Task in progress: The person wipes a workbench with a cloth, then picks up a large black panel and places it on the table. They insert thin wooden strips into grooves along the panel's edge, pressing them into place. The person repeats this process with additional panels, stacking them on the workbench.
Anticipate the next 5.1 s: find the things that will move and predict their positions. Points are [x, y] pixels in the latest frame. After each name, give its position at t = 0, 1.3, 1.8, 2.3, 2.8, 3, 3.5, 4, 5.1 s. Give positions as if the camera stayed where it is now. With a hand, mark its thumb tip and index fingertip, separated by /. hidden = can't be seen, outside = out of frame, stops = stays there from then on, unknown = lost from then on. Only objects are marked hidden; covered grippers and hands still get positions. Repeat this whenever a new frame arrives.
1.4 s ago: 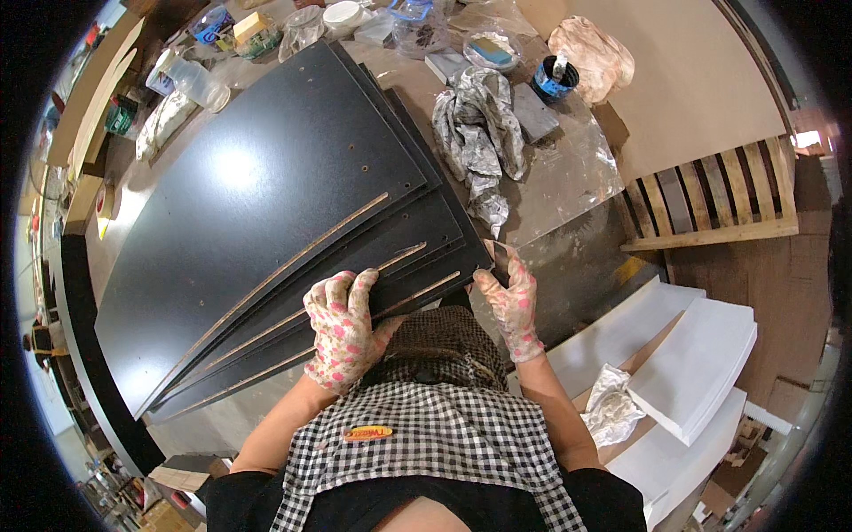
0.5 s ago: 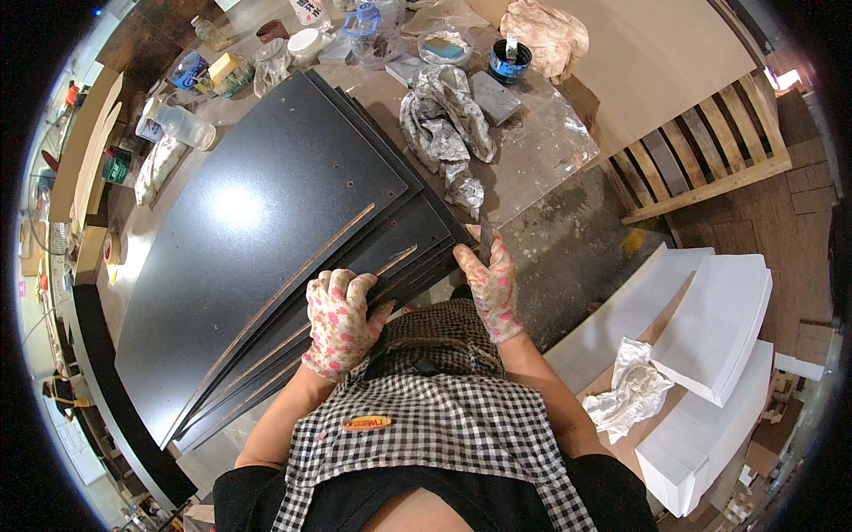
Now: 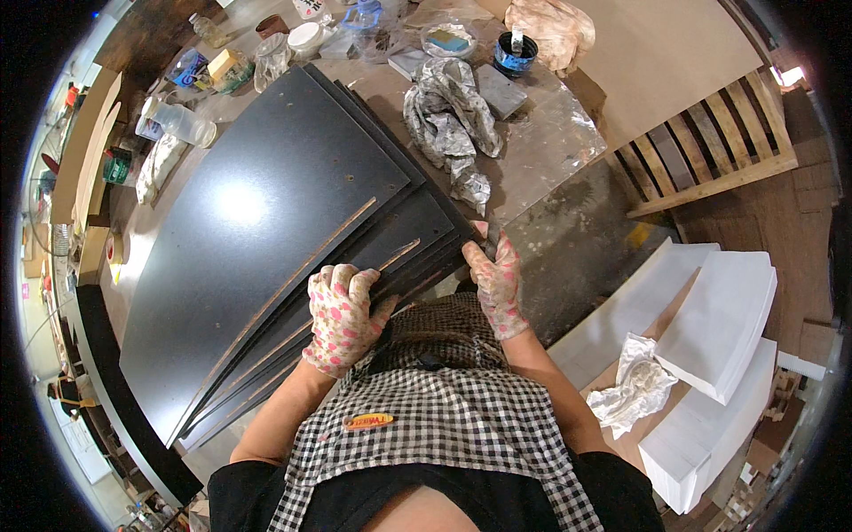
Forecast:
small metal scraper blade: [490, 242] hidden hidden hidden [470, 259] [471, 258] [458, 240] [449, 248] [450, 251]
left hand: [387, 302]/[375, 272] [393, 294]/[368, 246] [400, 296]/[376, 252] [401, 297]/[382, 253] [402, 298]/[383, 253] [402, 298]/[383, 252] [389, 278]/[370, 250] [396, 269]/[366, 248] [398, 267]/[366, 247]
right hand: [464, 243]/[470, 226] [480, 257]/[475, 243] [488, 269]/[465, 240] [474, 276]/[472, 246] [479, 272]/[475, 245] [480, 272]/[475, 250] [481, 229]/[456, 231] [470, 224]/[446, 238] [475, 223]/[447, 240]

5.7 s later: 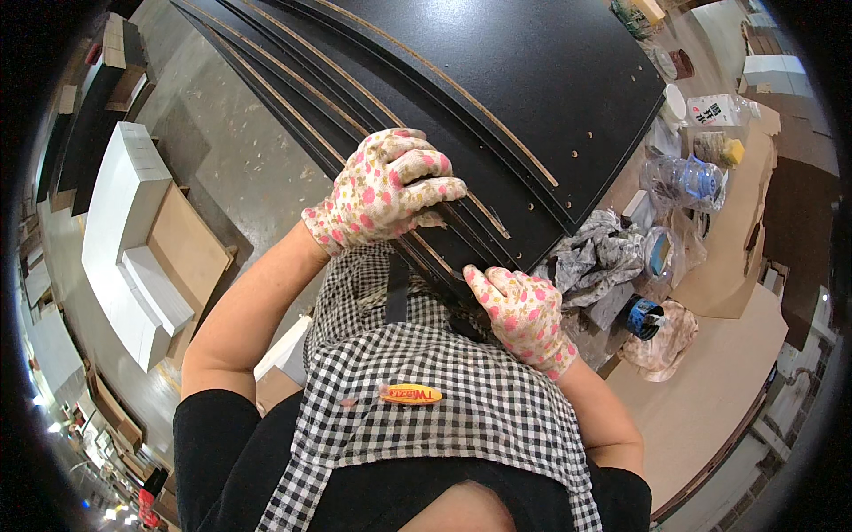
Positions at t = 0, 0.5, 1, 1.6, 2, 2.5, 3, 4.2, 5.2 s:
left hand: [434, 223]/[462, 189] [433, 222]/[466, 188] [435, 222]/[463, 189] [435, 220]/[462, 188] [436, 221]/[463, 189] [440, 224]/[466, 191] [439, 220]/[465, 188] [421, 217]/[454, 190] [380, 228]/[453, 180]
right hand: [494, 299]/[468, 269] [501, 304]/[476, 276] [498, 298]/[471, 269] [500, 302]/[472, 275] [488, 302]/[469, 267] [484, 311]/[473, 273] [489, 308]/[470, 259] [412, 322]/[412, 303] [461, 281]/[484, 283]

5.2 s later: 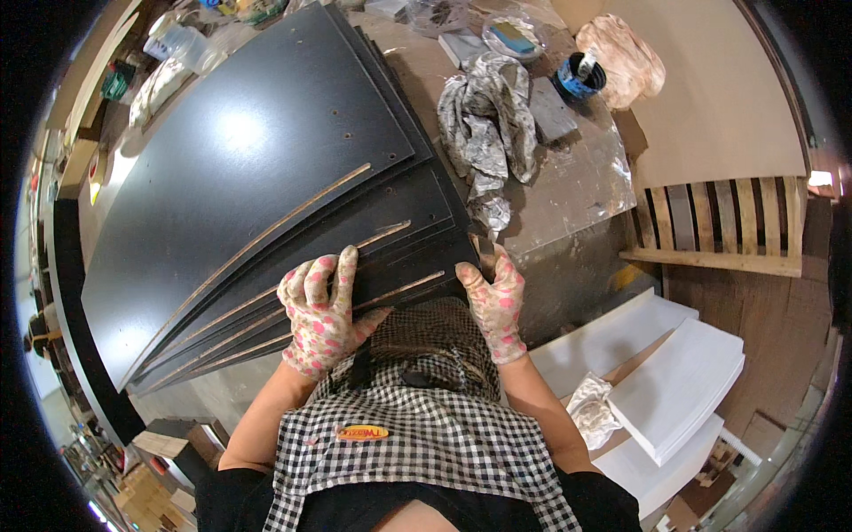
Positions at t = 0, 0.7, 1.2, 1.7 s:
stack of black grooved panels: [273, 199] [261, 195] [287, 185] [293, 202]
left hand: [381, 314]/[352, 248] [279, 222]/[259, 171] [289, 26]/[289, 31] [297, 52]/[304, 66]
right hand: [455, 264]/[470, 240] [451, 253]/[476, 229] [441, 269]/[467, 234] [440, 275]/[462, 233]

